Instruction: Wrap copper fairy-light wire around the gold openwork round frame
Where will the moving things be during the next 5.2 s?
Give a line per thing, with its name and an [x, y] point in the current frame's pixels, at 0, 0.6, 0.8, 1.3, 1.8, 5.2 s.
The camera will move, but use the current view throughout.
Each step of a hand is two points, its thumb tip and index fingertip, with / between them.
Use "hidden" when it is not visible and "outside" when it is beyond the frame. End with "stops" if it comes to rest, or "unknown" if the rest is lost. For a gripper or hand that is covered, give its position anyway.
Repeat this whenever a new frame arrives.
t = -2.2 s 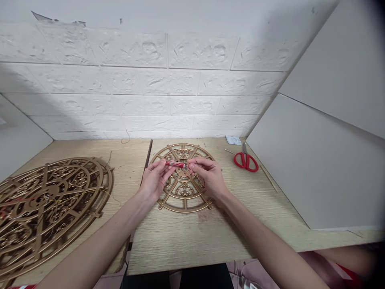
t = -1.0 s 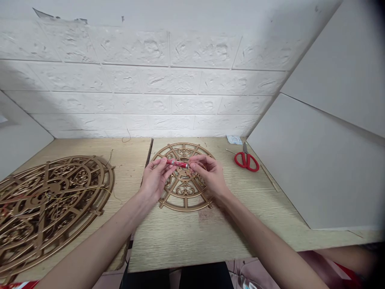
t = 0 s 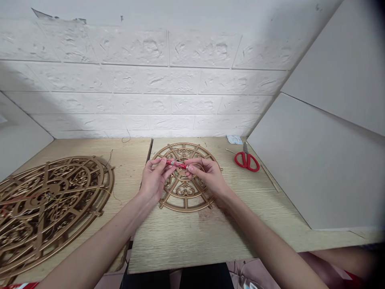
copper fairy-light wire: [191, 164] [195, 163] [206, 157] [209, 158] [208, 154] [223, 187]
left hand: [168, 159]/[160, 161] [169, 157]/[161, 158] [165, 156]/[158, 159] [164, 154]/[157, 158] [165, 154]/[158, 157] [162, 155]/[153, 156]
right hand: [188, 167]/[184, 163] [196, 162]/[190, 161] [207, 154]/[205, 160] [212, 160]/[209, 153] [213, 158]/[211, 149] unknown

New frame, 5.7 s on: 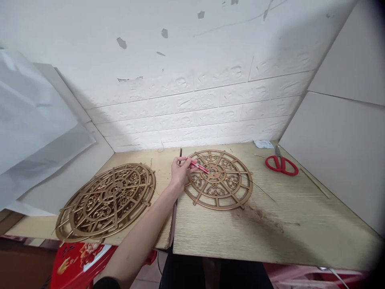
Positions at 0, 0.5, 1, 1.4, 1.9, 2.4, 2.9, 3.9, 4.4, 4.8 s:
copper fairy-light wire: [254, 184] [256, 182] [224, 171] [218, 164] [210, 168] [210, 170] [214, 162] [221, 158] [224, 154] [227, 153]

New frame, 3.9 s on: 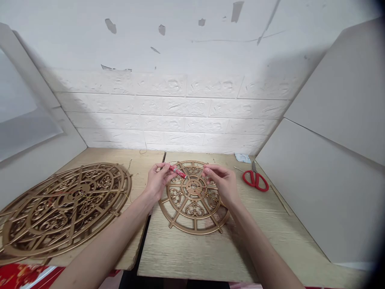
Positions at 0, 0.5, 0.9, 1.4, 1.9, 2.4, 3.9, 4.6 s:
red cylindrical battery: [177, 172] [177, 169] [179, 172] [180, 171] [180, 172] [181, 173] [185, 176] [185, 176]
copper fairy-light wire: [203, 169] [207, 166] [210, 165] [200, 172] [195, 176] [194, 175] [192, 181] [193, 181]
left hand: [170, 163]/[167, 164] [170, 164]/[167, 165] [172, 165]/[169, 166] [171, 165]/[168, 165] [172, 167]/[169, 168] [174, 169]/[172, 169] [176, 170]/[175, 171] [177, 170]/[174, 171]
right hand: [206, 169]/[203, 168] [210, 167]/[208, 168] [211, 166]/[210, 167] [201, 171]/[200, 174] [195, 177]/[194, 178] [196, 175]/[196, 178] [194, 180]/[185, 174] [193, 180]/[185, 174]

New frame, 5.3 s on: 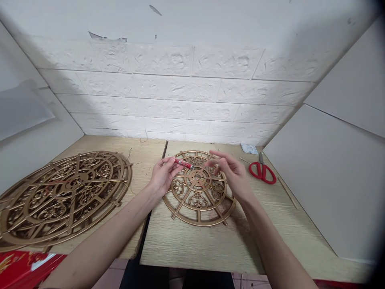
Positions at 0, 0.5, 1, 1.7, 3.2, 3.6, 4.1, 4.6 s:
copper fairy-light wire: [206, 165] [211, 172] [207, 170] [194, 175] [207, 178] [197, 175] stops
right hand: [218, 158]/[209, 152] [212, 171]/[212, 176] [210, 170]/[207, 171] [196, 179]/[194, 173] [207, 181]/[207, 180] [198, 178]/[197, 178] stops

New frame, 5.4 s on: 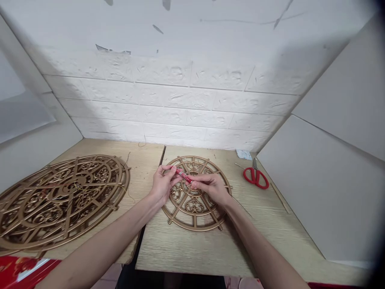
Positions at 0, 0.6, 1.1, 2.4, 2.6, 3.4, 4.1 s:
copper fairy-light wire: [192, 182] [191, 182] [191, 182] [192, 184] [192, 183] [192, 182] [202, 185]
left hand: [178, 166]/[171, 168] [179, 165]/[171, 166] [180, 163]/[173, 164] [181, 165]/[173, 166] [180, 165]/[173, 167] [178, 164]/[172, 166] [174, 159]/[168, 159]
right hand: [193, 185]/[188, 176] [193, 183]/[187, 175] [192, 184]/[186, 177] [193, 185]/[187, 178] [192, 185]/[186, 177] [193, 186]/[187, 174] [202, 186]/[204, 184]

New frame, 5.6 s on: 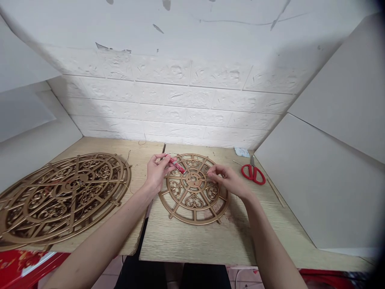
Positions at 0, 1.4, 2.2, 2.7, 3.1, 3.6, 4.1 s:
red cylindrical battery: [177, 165] [178, 166] [179, 167] [179, 167] [180, 168] [185, 169] [185, 171]
copper fairy-light wire: [208, 173] [232, 158] [237, 157] [242, 156] [210, 165] [194, 176] [194, 176]
left hand: [171, 155]/[166, 156] [173, 156]/[167, 156] [174, 157]/[168, 157] [174, 157]/[168, 157] [174, 158]/[169, 159] [177, 161]/[173, 161] [179, 163]/[176, 163]
right hand: [208, 175]/[208, 177] [237, 156]/[237, 151] [240, 154]/[241, 152] [251, 152]/[251, 152] [211, 165]/[211, 164] [194, 179]/[195, 176] [194, 179]/[189, 171]

